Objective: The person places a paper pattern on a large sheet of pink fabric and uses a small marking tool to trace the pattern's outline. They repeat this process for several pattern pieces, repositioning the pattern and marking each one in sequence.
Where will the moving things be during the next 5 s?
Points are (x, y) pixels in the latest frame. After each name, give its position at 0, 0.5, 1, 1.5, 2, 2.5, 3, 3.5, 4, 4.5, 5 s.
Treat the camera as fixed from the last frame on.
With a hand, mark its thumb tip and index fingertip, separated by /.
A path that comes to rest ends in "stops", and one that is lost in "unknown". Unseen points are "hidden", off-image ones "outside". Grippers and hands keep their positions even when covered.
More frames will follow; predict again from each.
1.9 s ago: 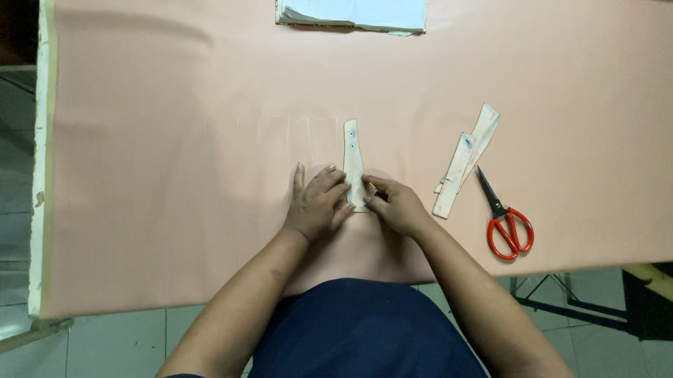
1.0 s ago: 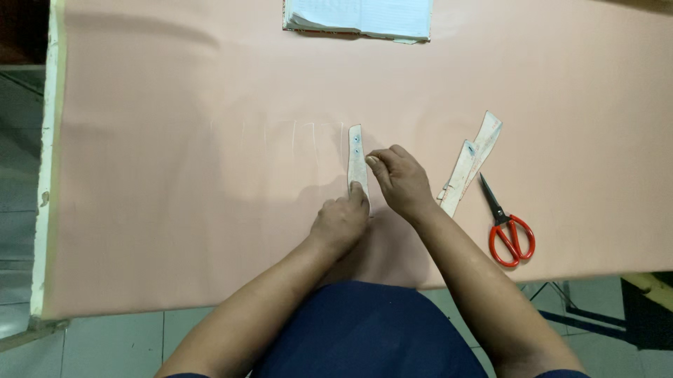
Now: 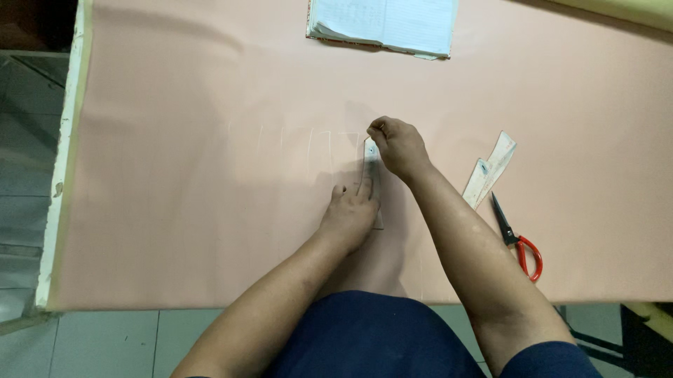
red-handled scissors: (512, 238) (512, 238) (512, 238) (512, 238) (512, 238) (512, 238) (512, 238) (512, 238) (506, 231) (451, 62) (452, 62)
small thin yellow marking tool: (369, 134) (380, 134) (390, 224) (374, 228) (366, 191) (387, 164) (388, 152) hidden hidden hidden hidden
left hand: (368, 211)/(370, 202) (367, 211)/(371, 204) (362, 221)/(367, 195) (361, 190)/(368, 193) (359, 192)/(366, 191) (365, 204)/(367, 193) (363, 205)/(366, 190) (367, 208)/(366, 172) (361, 208)/(361, 173) stops
right hand: (367, 127)/(371, 126) (379, 130)/(382, 128) (394, 226)/(396, 222) (376, 231)/(377, 224) (372, 194)/(369, 188) (386, 164)/(384, 161) (380, 150)/(382, 147) (463, 209)/(472, 195) (500, 249)/(509, 242) (445, 81)/(458, 72) (454, 190)/(507, 170)

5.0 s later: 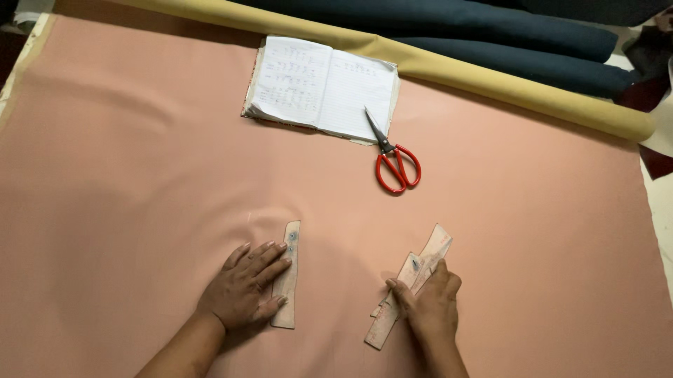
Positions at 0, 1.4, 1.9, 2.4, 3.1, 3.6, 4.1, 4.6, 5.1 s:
tapered paper pattern with two blue-circled holes: (287, 274) (287, 274) (287, 274) (287, 274) (287, 274) (287, 274) (289, 275) (292, 283) (334, 215)
stack of paper pattern strips: (409, 286) (414, 207) (400, 168) stops
right hand: (389, 281)/(449, 262) (414, 209)/(419, 205) (427, 210)/(440, 207) (429, 211)/(442, 207) (375, 215)/(382, 209) (301, 245)/(311, 217) (301, 246)/(316, 219) (315, 237)/(326, 233) (383, 221)/(383, 213)

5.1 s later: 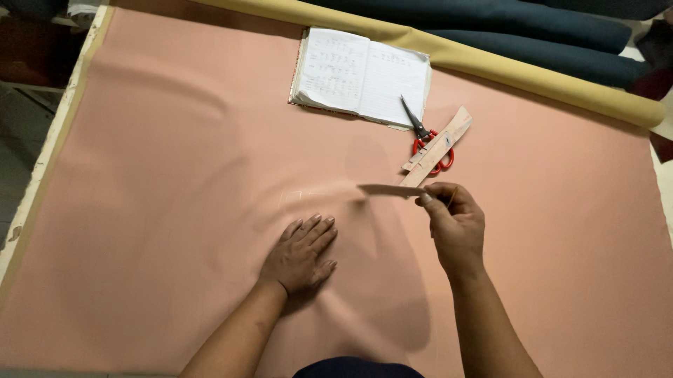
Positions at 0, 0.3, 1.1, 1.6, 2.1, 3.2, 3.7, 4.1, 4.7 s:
tapered paper pattern with two blue-circled holes: (393, 190) (368, 223) (362, 247) stops
small thin yellow marking tool: hidden hidden (382, 267) hidden hidden hidden hidden hidden (351, 234)
left hand: (334, 264)/(334, 227) (333, 264)/(333, 226) (336, 259)/(341, 235) (344, 263)/(349, 236) (351, 272)/(341, 233) (352, 272)/(348, 241) (353, 273)/(343, 244) (352, 272)/(348, 244) (361, 275)/(357, 244)
right hand: (428, 198)/(427, 192) (377, 271)/(377, 266) (368, 277)/(372, 273) (366, 275)/(372, 246) (365, 271)/(371, 243) (366, 272)/(370, 242) (366, 272)/(370, 243) (366, 272)/(370, 243) (353, 231)/(356, 232)

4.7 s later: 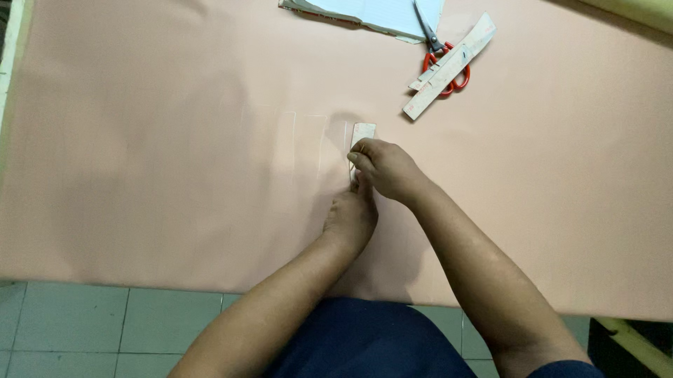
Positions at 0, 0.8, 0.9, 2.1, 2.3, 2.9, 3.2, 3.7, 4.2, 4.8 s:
tapered paper pattern with two blue-circled holes: (361, 171) (361, 171) (361, 171) (361, 171) (361, 171) (361, 171) (361, 171) (361, 171) (352, 161) (387, 172)
small thin yellow marking tool: (350, 160) (364, 119) (376, 121) (358, 219) (354, 186) (360, 196) (363, 204) (362, 183) (374, 167) (417, 164)
left hand: (361, 207)/(358, 174) (357, 194)/(361, 163) (354, 196)/(359, 174) (352, 176)/(359, 178) (349, 174)/(355, 178) (349, 182)/(353, 171) (351, 179)/(354, 171) (354, 176)/(352, 171) (351, 191)/(338, 166) (365, 166)/(365, 163)
right hand: (352, 156)/(355, 158) (366, 117)/(369, 117) (377, 116)/(381, 116) (363, 223)/(359, 217) (357, 188)/(358, 185) (363, 197)/(364, 194) (367, 206)/(366, 203) (362, 188)/(369, 188) (377, 169)/(375, 157) (411, 173)/(405, 178)

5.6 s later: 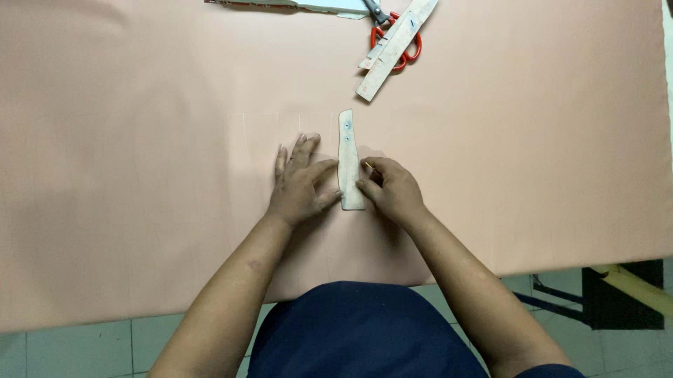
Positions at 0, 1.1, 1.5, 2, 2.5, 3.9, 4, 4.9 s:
small thin yellow marking tool: (369, 167) (367, 172) (367, 173) (365, 173) (344, 163) (356, 122) (362, 150) (350, 213)
left hand: (340, 194)/(336, 164) (340, 194)/(335, 169) (340, 195)/(336, 177) (338, 192)/(338, 179) (352, 207)/(346, 178) (352, 191)/(353, 175) (348, 189)/(353, 170) (337, 176)/(349, 179)
right hand: (359, 182)/(363, 165) (360, 188)/(360, 165) (360, 189)/(359, 165) (361, 188)/(360, 164) (345, 159)/(349, 161) (358, 123)/(361, 120) (363, 150)/(366, 148) (356, 217)/(354, 211)

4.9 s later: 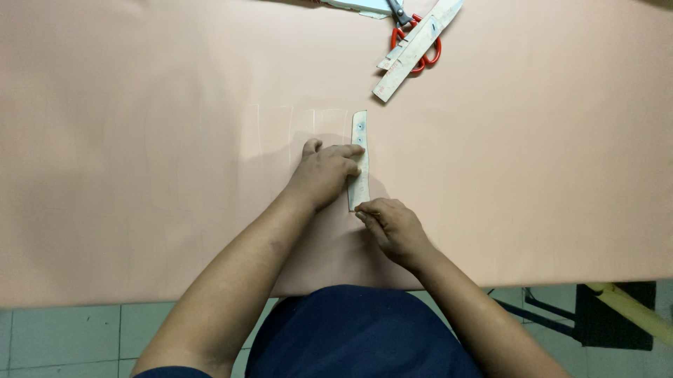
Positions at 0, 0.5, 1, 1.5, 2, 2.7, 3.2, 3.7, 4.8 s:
tapered paper pattern with two blue-circled holes: (359, 162) (359, 162) (359, 162) (359, 162) (363, 164) (391, 154) (391, 157) (385, 158) (385, 159)
small thin yellow marking tool: (356, 212) (356, 170) (377, 144) (366, 129) (370, 111) hidden hidden hidden hidden
left hand: (346, 174)/(358, 178) (350, 175)/(357, 170) (352, 187)/(355, 172) (353, 187)/(356, 167) (359, 200)/(355, 157) (353, 176)/(356, 161) (368, 192)/(373, 167) (373, 199)/(369, 170) (375, 196)/(371, 166)
right hand: (363, 217)/(361, 211) (358, 175)/(360, 172) (371, 144)/(372, 140) (365, 130)/(364, 126) (360, 138)/(372, 107) (390, 206)/(394, 192) (395, 197)/(391, 170) (391, 200)/(393, 164) (389, 198)/(392, 166)

